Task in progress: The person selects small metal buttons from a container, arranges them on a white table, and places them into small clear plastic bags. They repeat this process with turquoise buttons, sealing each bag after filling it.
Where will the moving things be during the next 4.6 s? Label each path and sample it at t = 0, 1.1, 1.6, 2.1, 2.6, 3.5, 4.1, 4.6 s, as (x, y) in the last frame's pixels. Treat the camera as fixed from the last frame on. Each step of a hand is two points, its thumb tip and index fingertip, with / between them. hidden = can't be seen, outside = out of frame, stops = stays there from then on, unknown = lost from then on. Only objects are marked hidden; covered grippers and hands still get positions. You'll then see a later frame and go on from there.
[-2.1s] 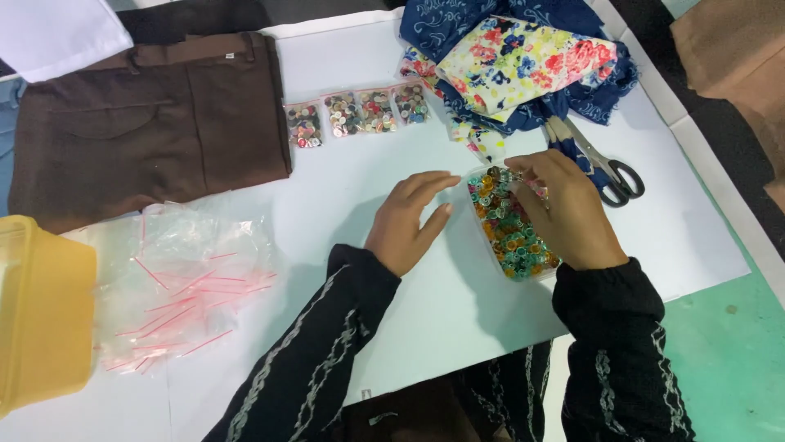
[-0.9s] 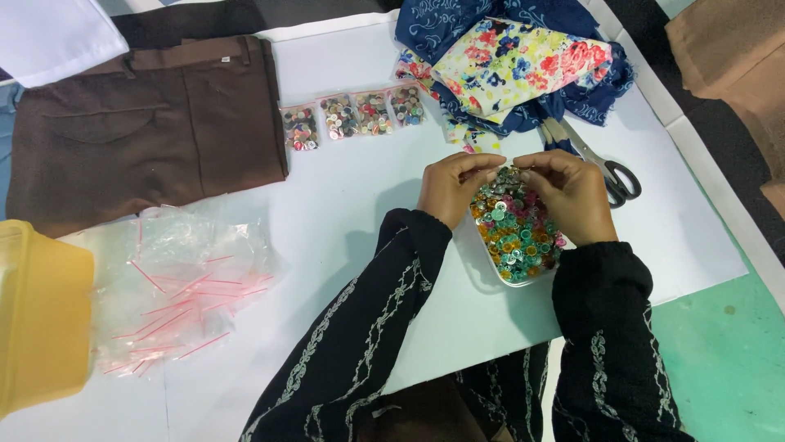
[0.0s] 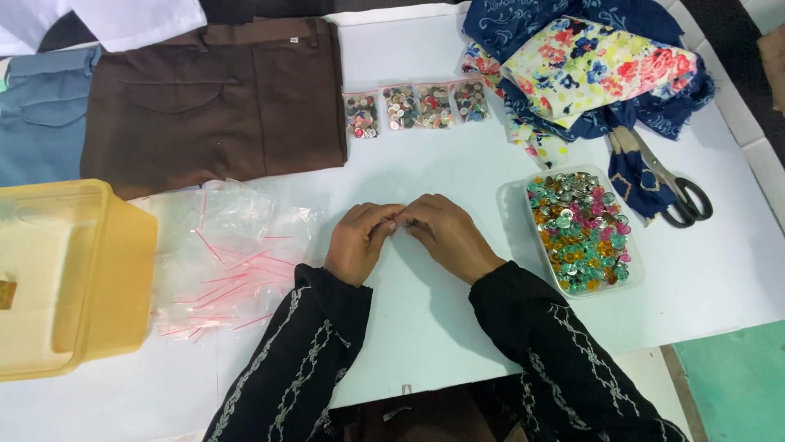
left hand: (393, 221)/(402, 210) (394, 224)/(398, 218) (392, 233)/(394, 213) (398, 234)/(398, 213) (402, 233)/(397, 211) (541, 214)/(549, 195) (565, 192)/(556, 186) (491, 208)/(489, 206)
right hand: (409, 228)/(397, 220) (412, 229)/(413, 229) (420, 224)/(418, 218) (413, 224)/(408, 220) (413, 220)/(409, 216) (598, 194)/(585, 182) (581, 195)/(584, 188) (540, 211)/(535, 205)

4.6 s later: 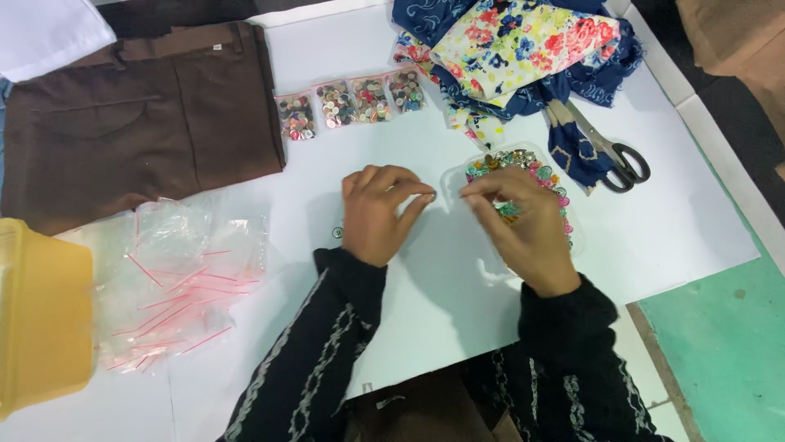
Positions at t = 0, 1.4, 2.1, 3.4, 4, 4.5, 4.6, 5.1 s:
small round metal button: (351, 230) (351, 230) (349, 229) (354, 219) (358, 223) (356, 223) (361, 223) (368, 209)
small round metal button: (357, 220) (357, 220) (357, 220) (365, 215) (378, 207) stops
small round metal button: (432, 196) (359, 226) hidden (384, 206) stops
small round metal button: (464, 196) (365, 219) (369, 217) (393, 204) (394, 205) hidden hidden hidden
left hand: (430, 197)/(429, 195) (360, 232)/(353, 211) (348, 231)/(346, 217) (360, 222)/(357, 207) (357, 226)/(353, 210) (348, 219)/(350, 210) stops
right hand: (469, 195)/(463, 190) (368, 224)/(360, 213) (376, 212)/(370, 212) (383, 209)/(378, 206) (377, 209)/(372, 205) (367, 225)/(362, 222) (369, 221)/(366, 220) (376, 212)/(370, 201)

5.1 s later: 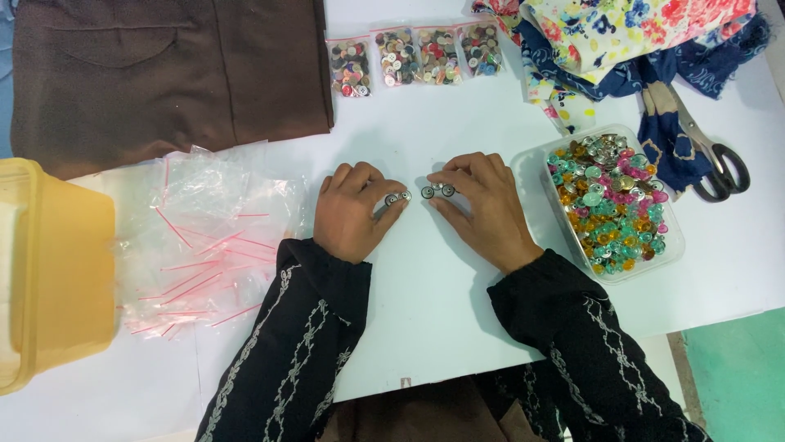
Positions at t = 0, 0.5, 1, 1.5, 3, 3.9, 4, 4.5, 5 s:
small round metal button: (391, 199) (393, 200) (406, 192) (407, 193) (404, 198) stops
left hand: (402, 196)/(400, 190) (399, 201)/(406, 189) (415, 194)/(416, 179) (419, 193)/(419, 181) (419, 196)/(417, 190) (415, 194)/(417, 190) stops
right hand: (435, 196)/(430, 182) (451, 193)/(442, 175) (442, 195)/(433, 171) (436, 196)/(428, 178) (443, 195)/(441, 191) (483, 155)/(482, 147) (476, 159)/(477, 150) (479, 170)/(478, 162) (446, 198)/(445, 177)

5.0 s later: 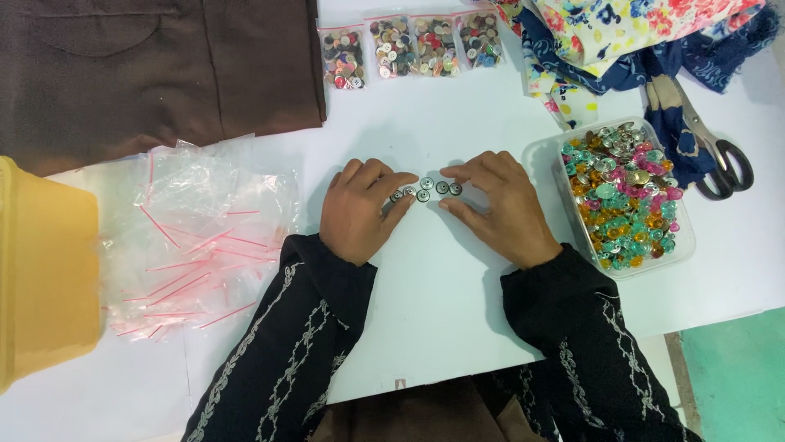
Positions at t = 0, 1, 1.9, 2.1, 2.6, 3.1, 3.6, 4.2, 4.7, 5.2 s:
left hand: (409, 190)/(414, 182) (399, 186)/(411, 175) (390, 192)/(408, 175) (392, 189)/(408, 176) (404, 189)/(408, 187) stops
right hand: (443, 197)/(441, 174) (433, 181)/(422, 175) (448, 196)/(431, 182) (439, 192)/(428, 178) (434, 186)/(428, 182) (420, 197)/(417, 178) (432, 194)/(423, 174) (442, 186)/(431, 173) (442, 184)/(429, 170) (434, 186)/(428, 178)

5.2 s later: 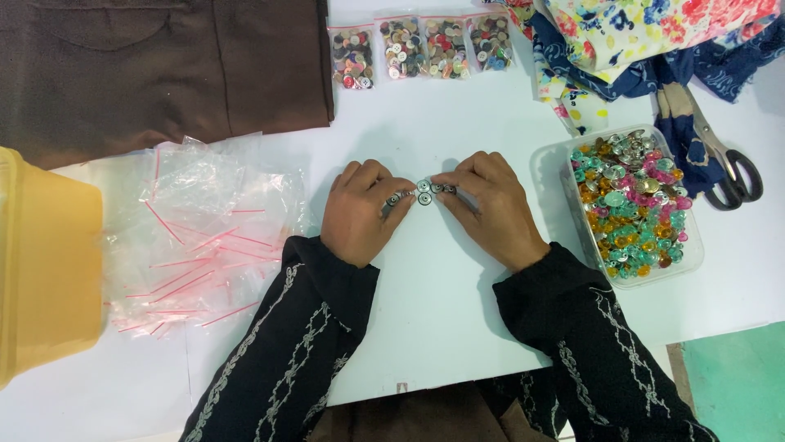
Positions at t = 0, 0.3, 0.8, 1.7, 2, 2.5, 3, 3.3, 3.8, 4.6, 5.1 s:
small round metal button: (404, 193) (408, 194) (420, 195) (423, 200) (423, 202) (424, 201) (424, 200) (424, 197) (416, 230) (403, 286) (403, 286)
left hand: (409, 191)/(410, 188) (408, 190)/(410, 193) (418, 195)/(418, 193) (424, 198)/(429, 191) (423, 200)/(429, 192) (423, 201)/(430, 193) (424, 202)/(430, 190) (423, 201)/(426, 187) (418, 195)/(425, 180) (409, 185)/(420, 177) (395, 175)/(407, 165)
right hand: (442, 191)/(435, 182) (441, 192)/(438, 188) (446, 185)/(444, 182) (444, 195)/(439, 169) (442, 196)/(438, 173) (440, 198)/(439, 177) (442, 197)/(441, 178) (443, 194)/(439, 181) (448, 189)/(436, 182) (435, 200)/(430, 197) (399, 310)/(395, 285)

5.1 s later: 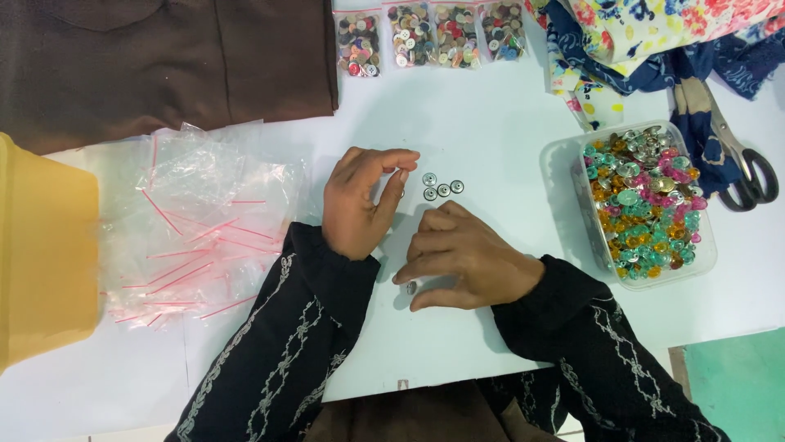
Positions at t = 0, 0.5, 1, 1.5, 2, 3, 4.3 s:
small round metal button: hidden hidden hidden (397, 191) (397, 191) (411, 177) (413, 181)
small round metal button: (411, 287) (404, 241) (432, 196) (420, 182) (413, 187) (414, 189) (416, 192)
small round metal button: (456, 187) (456, 187) (457, 188) (457, 189) (458, 190) (443, 176) (440, 176)
left hand: (401, 168)/(414, 158) (404, 170)/(417, 158) (437, 203)/(440, 179) (425, 188)/(427, 175) (416, 200)/(417, 174) (409, 183)/(415, 169) (422, 196)/(414, 174)
right hand: (402, 307)/(399, 281) (406, 245)/(404, 237) (439, 200)/(442, 194) (448, 185)/(445, 180) (449, 196)/(445, 190) (453, 178)/(444, 167) (446, 189)/(439, 171)

